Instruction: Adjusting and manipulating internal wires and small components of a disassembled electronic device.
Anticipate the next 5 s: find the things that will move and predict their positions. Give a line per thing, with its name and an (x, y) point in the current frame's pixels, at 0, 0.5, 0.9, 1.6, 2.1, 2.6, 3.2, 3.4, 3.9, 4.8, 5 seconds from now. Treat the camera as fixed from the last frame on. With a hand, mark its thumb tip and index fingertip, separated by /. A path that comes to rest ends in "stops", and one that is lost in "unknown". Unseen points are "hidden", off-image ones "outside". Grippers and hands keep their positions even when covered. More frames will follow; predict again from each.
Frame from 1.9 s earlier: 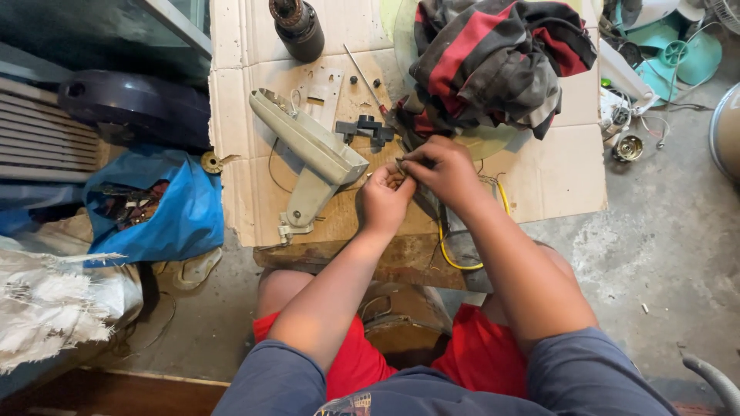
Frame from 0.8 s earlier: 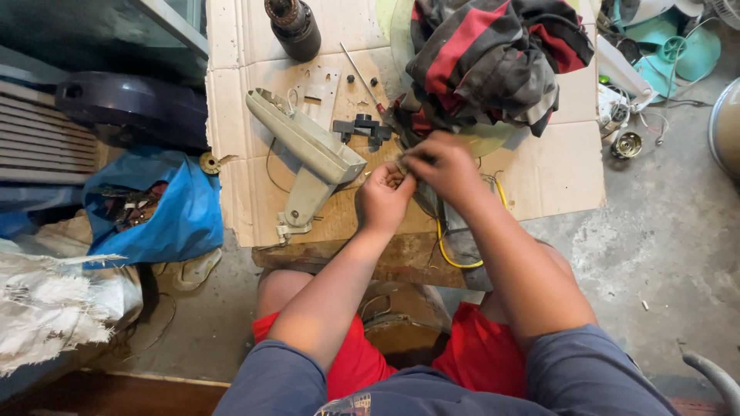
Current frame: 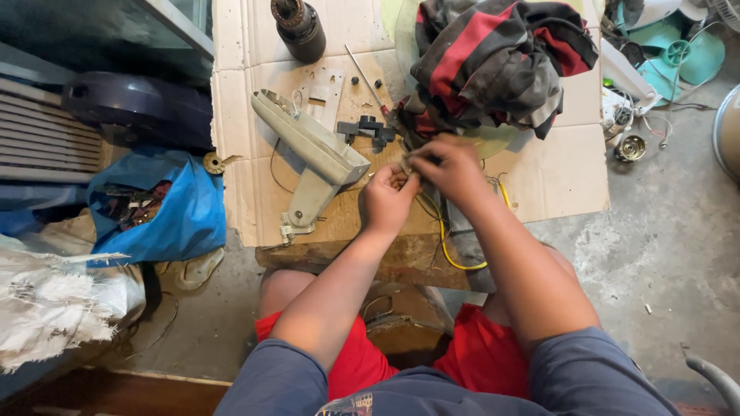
small dark piece of sandpaper: (412, 157) (415, 152) (414, 154) (417, 151) (440, 133) (442, 132) (440, 134) (439, 136) (432, 143) (410, 159) (410, 161)
left hand: (413, 177)/(407, 179) (413, 177)/(408, 177) (413, 178)/(409, 177) (412, 175)/(407, 177) (405, 170)/(399, 153) (397, 172)/(399, 151) (402, 170)/(405, 150) (398, 171)/(400, 153) (412, 174)/(399, 158) (410, 173)/(406, 165) (411, 174)/(408, 163)
right hand: (412, 164)/(414, 159) (413, 161)/(415, 157) (410, 165)/(413, 159) (419, 154)/(422, 149) (444, 137)/(445, 132) (444, 137)/(446, 134) (444, 140)/(445, 136) (443, 142)/(444, 137) (436, 147)/(438, 141) (415, 160)/(415, 159) (414, 161)/(417, 162)

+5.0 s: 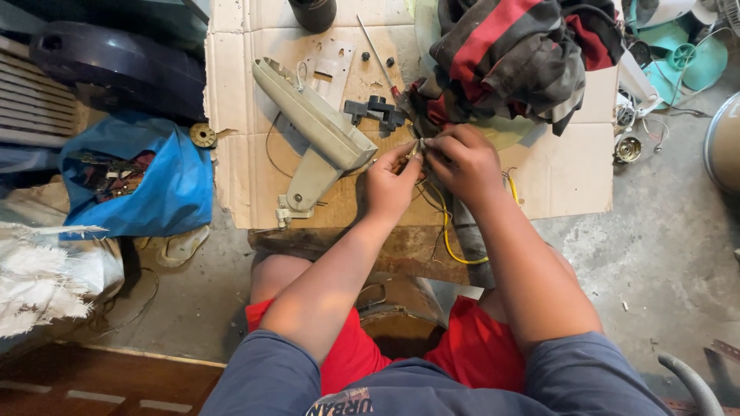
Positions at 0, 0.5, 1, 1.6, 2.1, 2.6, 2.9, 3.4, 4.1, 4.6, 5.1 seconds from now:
small dark piece of sandpaper: (424, 143) (421, 146) (438, 136) (422, 144) (422, 144) (427, 145) (428, 142) (422, 147) stops
right hand: (428, 144)/(432, 145) (431, 143)/(428, 143) (442, 137)/(441, 133) (427, 141)/(426, 141) (430, 139)/(426, 141) (435, 145)/(433, 140) (431, 147)/(434, 139) (428, 149)/(430, 144) (428, 151)/(430, 143) (428, 146)/(430, 139) (426, 149)/(427, 144)

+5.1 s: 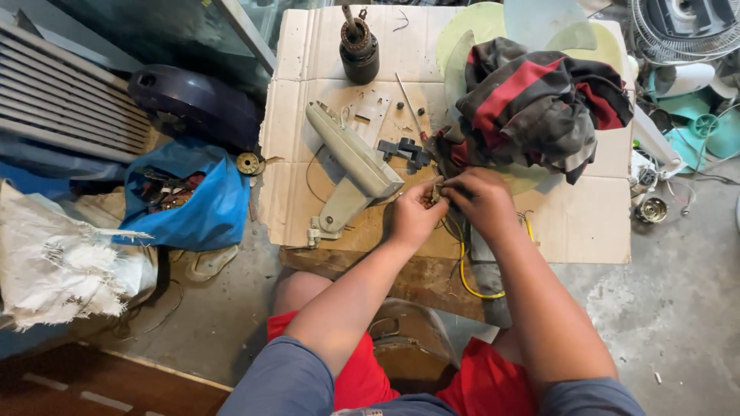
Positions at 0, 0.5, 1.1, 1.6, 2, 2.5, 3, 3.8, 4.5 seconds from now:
small round rotary switch with wires: (437, 191) (441, 189) (439, 197) (439, 193) (440, 193) (444, 194) (440, 191) (446, 191) (456, 196)
small dark piece of sandpaper: (444, 186) (451, 182) (448, 189) (453, 181) (448, 186) (452, 183) (460, 178) (462, 182) (481, 183)
left hand: (446, 199)/(442, 179) (447, 201)/(431, 172) (443, 206)/(427, 175) (444, 202)/(432, 178) (443, 203)/(430, 174) (445, 204)/(433, 175) (446, 198)/(441, 188) (441, 197)/(437, 180) (441, 199)/(438, 178)
right hand: (447, 189)/(448, 184) (450, 188)/(452, 182) (453, 191)/(455, 186) (455, 185)/(458, 180) (448, 190)/(451, 185) (453, 188)/(454, 182) (465, 181)/(466, 176) (466, 185)/(463, 177) (470, 189)/(468, 185)

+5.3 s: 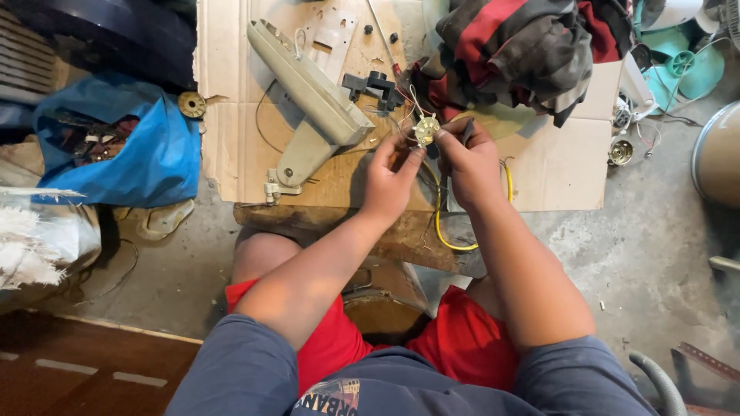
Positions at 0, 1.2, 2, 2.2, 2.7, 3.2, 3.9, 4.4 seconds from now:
small dark piece of sandpaper: (467, 131) (465, 131) (464, 129) (463, 130) (459, 131) (458, 132) (467, 131) (453, 123)
left hand: (423, 153)/(416, 136) (409, 137)/(416, 132) (409, 137)/(415, 126) (408, 136)/(413, 124) (429, 147)/(404, 131) (416, 147)/(411, 132) (419, 147)/(407, 112) (419, 148)/(410, 111)
right hand: (441, 133)/(447, 133) (437, 135)/(441, 129) (441, 135)/(441, 126) (441, 135)/(441, 126) (435, 140)/(436, 131) (435, 142)/(437, 133) (475, 124)/(449, 121) (457, 130)/(452, 125)

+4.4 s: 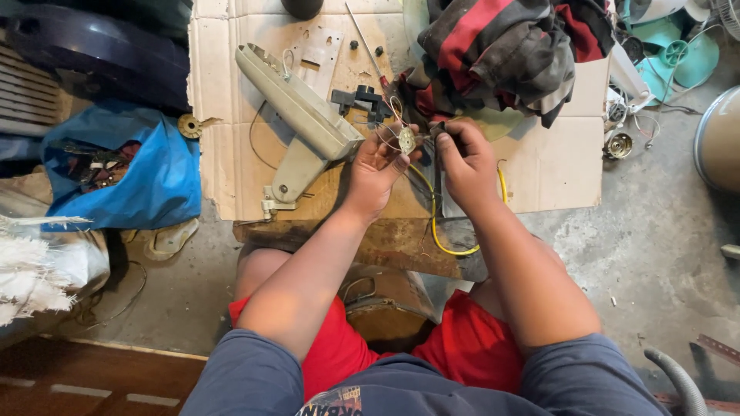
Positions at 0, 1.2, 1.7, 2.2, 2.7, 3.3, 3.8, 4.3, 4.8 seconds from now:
small dark piece of sandpaper: (439, 131) (430, 136) (414, 150) stops
left hand: (408, 156)/(397, 121) (404, 154)/(392, 121) (410, 162)/(399, 138) (409, 163)/(399, 144) stops
right hand: (443, 137)/(438, 132) (433, 142)/(431, 137) (414, 157)/(418, 147) (415, 158)/(418, 148) (412, 156)/(416, 139) (408, 157)/(413, 150) (410, 159)/(413, 150) (407, 155)/(411, 147) (412, 154)/(416, 145)

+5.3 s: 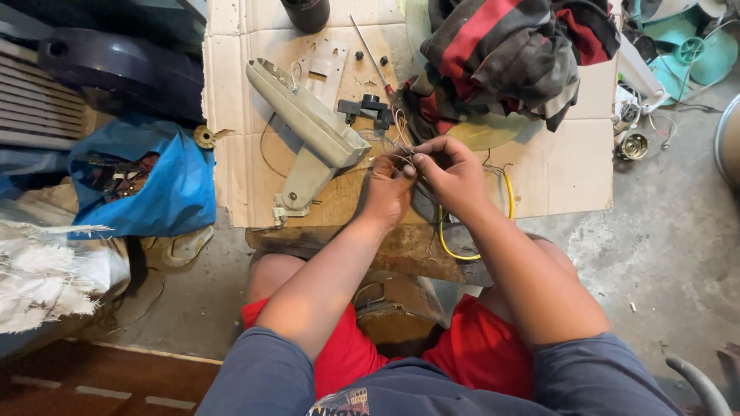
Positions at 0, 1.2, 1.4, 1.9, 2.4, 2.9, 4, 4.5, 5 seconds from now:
small dark piece of sandpaper: (414, 154) (434, 147) (439, 145) (449, 150) (433, 153) (450, 151) (406, 162) (402, 163) (400, 162)
left hand: (416, 166)/(408, 150) (386, 154)/(402, 141) (384, 154)/(402, 140) (384, 154)/(401, 142) (390, 158)/(403, 143) (391, 157)/(404, 143) (409, 160)/(397, 150) (406, 159)/(396, 147) (402, 155)/(396, 146)
right hand: (416, 159)/(419, 150) (433, 149)/(439, 135) (441, 145)/(445, 139) (453, 144)/(459, 138) (439, 149)/(436, 142) (449, 149)/(447, 141) (408, 175)/(403, 169) (404, 173)/(397, 169) (405, 174)/(395, 168)

